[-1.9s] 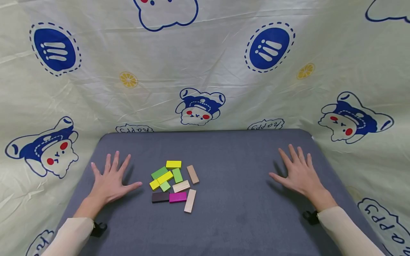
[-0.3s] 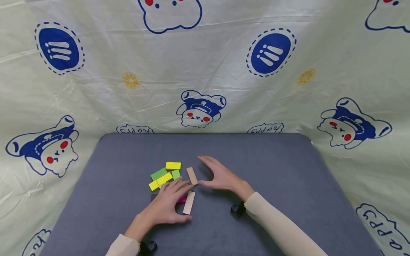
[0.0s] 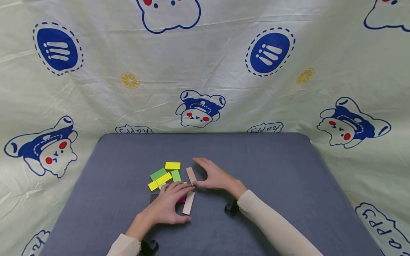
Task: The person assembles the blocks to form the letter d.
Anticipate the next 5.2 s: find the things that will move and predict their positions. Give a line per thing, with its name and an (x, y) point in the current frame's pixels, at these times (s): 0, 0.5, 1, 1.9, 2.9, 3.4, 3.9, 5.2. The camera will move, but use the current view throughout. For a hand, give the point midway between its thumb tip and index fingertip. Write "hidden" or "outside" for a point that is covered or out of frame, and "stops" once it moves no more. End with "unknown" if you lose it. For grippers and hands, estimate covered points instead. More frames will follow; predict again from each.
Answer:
pale wooden block: (188, 203) (189, 204) (189, 204) (193, 203) (220, 199) (225, 199) (227, 199) (229, 199)
tan wooden block: (192, 176) (192, 176) (192, 176) (201, 169) (225, 161) (233, 162) (234, 165) (227, 178)
left hand: (201, 201) (199, 202) (199, 202) (204, 201) (230, 197) (234, 198) stops
right hand: (201, 170) (197, 172) (198, 175) (207, 167) (230, 160) (237, 161) (239, 163) (232, 175)

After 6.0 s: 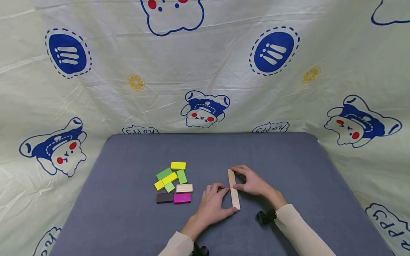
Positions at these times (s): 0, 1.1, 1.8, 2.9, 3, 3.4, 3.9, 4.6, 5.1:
pale wood-grain block: (184, 188) (184, 188) (184, 188) (184, 188) (185, 188) (186, 188) (201, 189) stops
left hand: (240, 197) (216, 191) (197, 182) (190, 181) (191, 183) (194, 185) (209, 186) stops
right hand: (238, 175) (239, 185) stops

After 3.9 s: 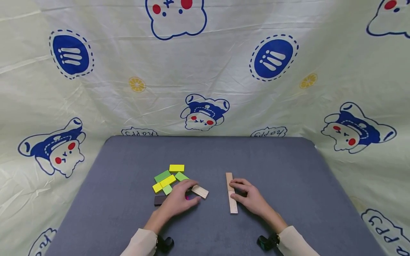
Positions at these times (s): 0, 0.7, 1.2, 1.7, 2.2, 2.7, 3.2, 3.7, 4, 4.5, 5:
pale wood-grain block: (200, 191) (201, 191) (201, 190) (203, 182) (212, 172) (219, 163) (224, 159) (227, 161) (227, 163) stops
left hand: (207, 190) (209, 189) (209, 190) (211, 182) (219, 171) (225, 162) (230, 159) (232, 160) (232, 162) stops

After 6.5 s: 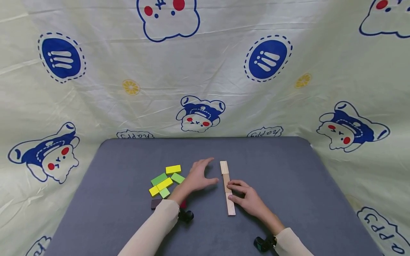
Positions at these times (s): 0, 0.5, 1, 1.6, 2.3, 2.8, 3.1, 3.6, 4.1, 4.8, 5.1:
light green block: (178, 178) (178, 178) (179, 179) (185, 181) (186, 181) (190, 175) (193, 171) (200, 163) (208, 155) (219, 153) (222, 154)
left hand: (222, 168) (202, 173) (186, 176) (193, 177) (193, 179) (198, 174) (200, 170) (207, 162) (214, 155) (225, 152) (228, 152)

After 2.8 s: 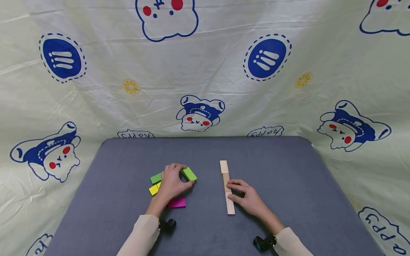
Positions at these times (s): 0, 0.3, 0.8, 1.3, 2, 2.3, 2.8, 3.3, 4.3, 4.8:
light green block: (189, 174) (192, 171) (199, 162) (208, 155) (218, 152) (221, 153) stops
left hand: (198, 174) (200, 170) (206, 161) (214, 154) (224, 151) (228, 152) (229, 151) (229, 153) (230, 155) (215, 160)

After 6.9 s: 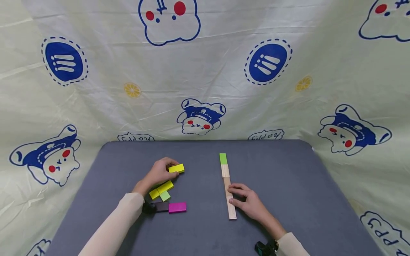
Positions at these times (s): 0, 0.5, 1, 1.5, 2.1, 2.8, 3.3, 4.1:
yellow block: (176, 169) (185, 169) (198, 169) (206, 174) (212, 177) (215, 176) stops
left hand: (186, 169) (195, 169) (207, 170) (215, 174) (222, 177) (224, 176) stops

